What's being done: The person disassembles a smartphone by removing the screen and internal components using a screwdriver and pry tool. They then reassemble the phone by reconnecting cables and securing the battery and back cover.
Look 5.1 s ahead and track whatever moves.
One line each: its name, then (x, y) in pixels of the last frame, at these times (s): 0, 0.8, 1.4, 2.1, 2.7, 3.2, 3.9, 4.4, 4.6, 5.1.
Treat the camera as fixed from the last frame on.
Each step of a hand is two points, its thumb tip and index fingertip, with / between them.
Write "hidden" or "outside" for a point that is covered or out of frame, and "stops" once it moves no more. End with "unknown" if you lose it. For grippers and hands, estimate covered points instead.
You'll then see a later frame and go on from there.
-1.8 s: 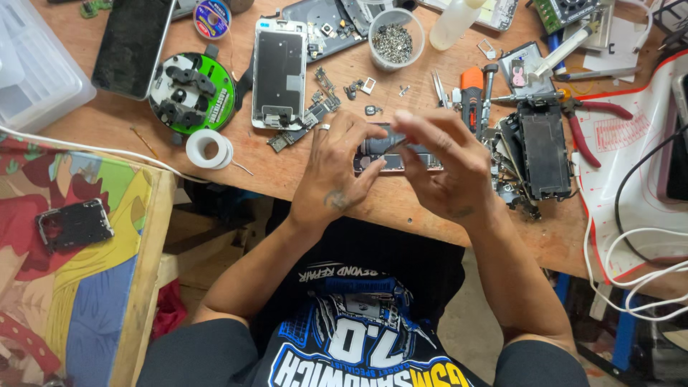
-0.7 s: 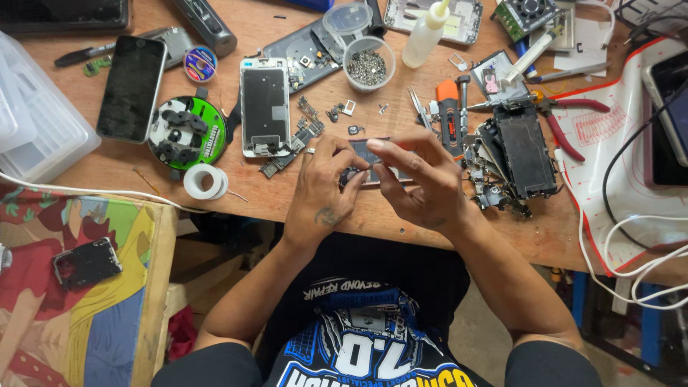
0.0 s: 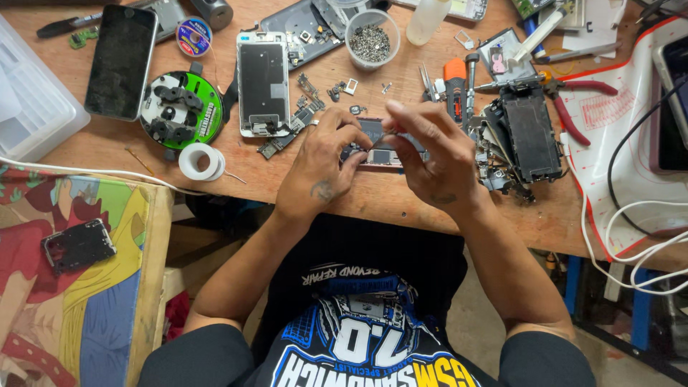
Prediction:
red-capped precision screwdriver: (385, 133) (389, 131) (387, 139) (377, 142) (382, 144) hidden hidden (394, 143) (397, 141) (391, 144)
right hand: (384, 137)/(390, 105) (388, 132)/(396, 100) (385, 140)/(390, 112) (383, 152)/(381, 126) (382, 153)/(382, 126) (374, 162)/(382, 129) (379, 158)/(389, 132) (385, 148)/(399, 116) (390, 148)/(405, 111) (383, 152)/(395, 121)

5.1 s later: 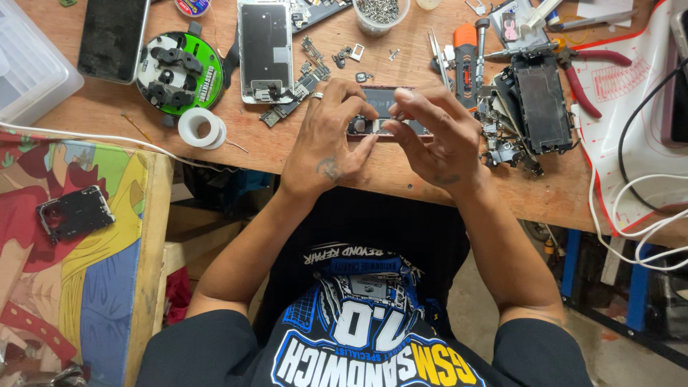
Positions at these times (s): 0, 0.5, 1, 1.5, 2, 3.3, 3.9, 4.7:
red-capped precision screwdriver: (396, 116) (409, 109) (403, 105) (402, 105) (406, 105) (463, 84) (471, 77) (419, 92)
left hand: (375, 139)/(370, 119) (380, 137)/(371, 120) (369, 122)/(367, 117) (368, 121)/(367, 115) (372, 124)/(368, 119) (373, 69)/(371, 57) (386, 152)/(379, 77) (383, 148)/(378, 99)
right hand: (387, 126)/(401, 89) (401, 113)/(428, 75) (400, 110)/(423, 69) (395, 111)/(419, 72) (401, 112)/(429, 73) (448, 86)/(513, 44) (466, 77)/(516, 36) (421, 83)/(443, 60)

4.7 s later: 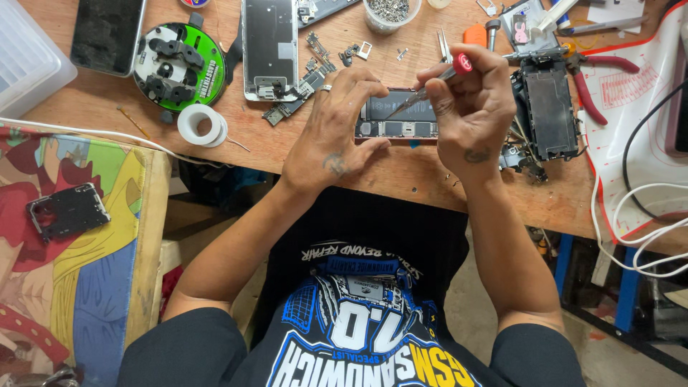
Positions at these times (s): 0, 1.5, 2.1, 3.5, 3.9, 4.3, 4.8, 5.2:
red-capped precision screwdriver: (428, 89) (460, 68) (476, 71) (461, 112) (435, 120) (426, 127) (414, 118) (424, 106)
left hand: (388, 146)/(384, 96) (404, 138)/(396, 129) (410, 99)/(399, 99) (387, 151)/(374, 82) (384, 146)/(367, 81) (387, 137)/(370, 80) (387, 137)/(375, 70) (391, 142)/(378, 74)
right hand: (430, 80)/(454, 56) (451, 58)/(460, 23) (463, 61)/(466, 48) (452, 99)/(440, 114) (439, 92)/(417, 110) (429, 98)/(411, 118) (411, 95)/(398, 110) (424, 71)/(408, 92)

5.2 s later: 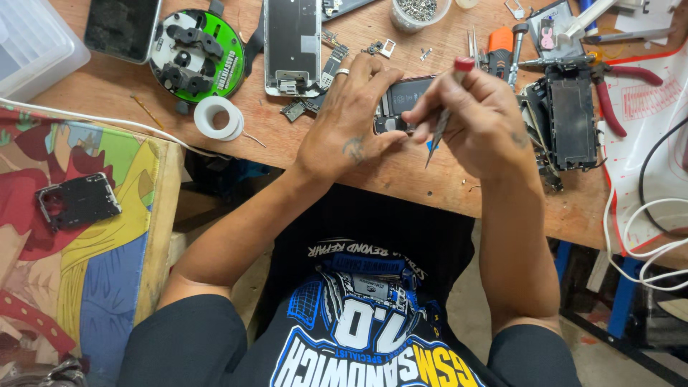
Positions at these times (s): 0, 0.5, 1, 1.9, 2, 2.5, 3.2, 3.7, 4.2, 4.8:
opened pink smartphone body: (419, 104) (423, 101) (421, 102) (423, 102) (422, 102) (421, 100) (422, 103) (421, 99) (412, 86) (385, 84)
red-capped precision screwdriver: (446, 111) (427, 116) (419, 119) (440, 119) (435, 121) (416, 131) (426, 125) (445, 117) (477, 101) (494, 91)
left hand: (406, 144)/(398, 74) (410, 134)/(399, 78) (408, 130)/(396, 78) (404, 140)/(396, 81) (409, 137)/(395, 82) (407, 140)/(395, 83) (405, 139)/(394, 84) (405, 142)/(397, 70) (402, 91)/(390, 100) (397, 105)/(392, 87)
right hand: (449, 75)/(430, 95) (409, 117)/(419, 112) (406, 119)/(424, 116) (416, 120)/(425, 118) (410, 121)/(424, 119) (411, 133)/(419, 117) (408, 125)/(424, 123) (426, 109)/(431, 111) (457, 98)/(455, 79) (467, 83)/(485, 80)

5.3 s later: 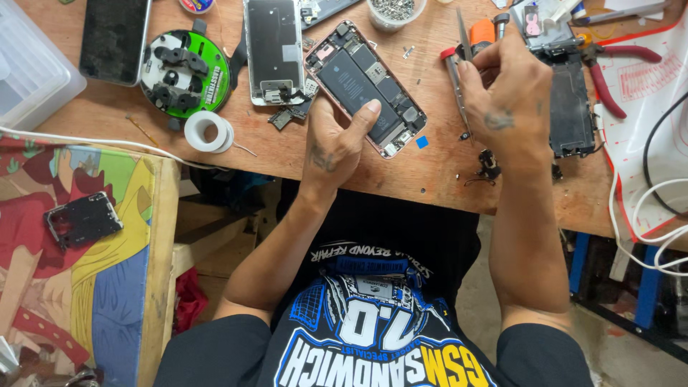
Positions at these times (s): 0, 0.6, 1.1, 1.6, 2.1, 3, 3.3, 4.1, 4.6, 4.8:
metal tweezers: (468, 52) (481, 68) (493, 69) (516, 67) (495, 87) (469, 104) (469, 104) (464, 107) (475, 125) (472, 122)
right hand: (464, 65)/(477, 68) (470, 88)/(481, 61) (491, 76)/(511, 62) (511, 71)/(520, 54) (461, 87)/(459, 79) (436, 103)/(454, 97) (440, 105)/(457, 97) (438, 109)/(453, 99) (446, 126)/(465, 119) (447, 126)/(463, 116)

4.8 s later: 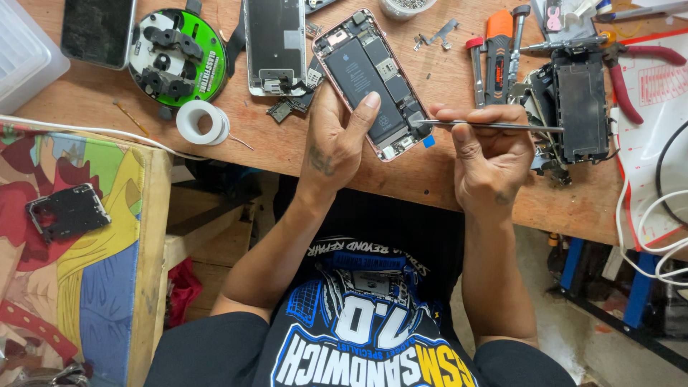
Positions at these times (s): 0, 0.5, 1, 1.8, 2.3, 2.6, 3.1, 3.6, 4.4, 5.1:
opened pink smartphone body: (372, 85) (376, 90) (375, 90) (385, 102) stops
metal tweezers: (488, 125) (474, 124) (471, 125) (465, 162) (456, 159) (466, 149) (458, 154) (458, 153) (452, 154) (448, 155)
left hand: (373, 96)/(374, 77) (378, 94)/(381, 80) (376, 96)/(380, 79) (385, 104)/(393, 78) (383, 104)/(393, 76) (384, 102)/(392, 74) (383, 102)/(392, 75) (382, 98)/(391, 73) (382, 100)/(391, 73) (386, 102)/(395, 77)
right hand: (459, 126)/(477, 116) (447, 132)/(463, 115) (441, 131)/(458, 116) (457, 165)/(441, 152) (450, 167)/(456, 150) (461, 151)/(456, 140) (455, 162)/(439, 144) (451, 159)/(433, 142) (431, 158)/(427, 142) (421, 163)/(425, 145)

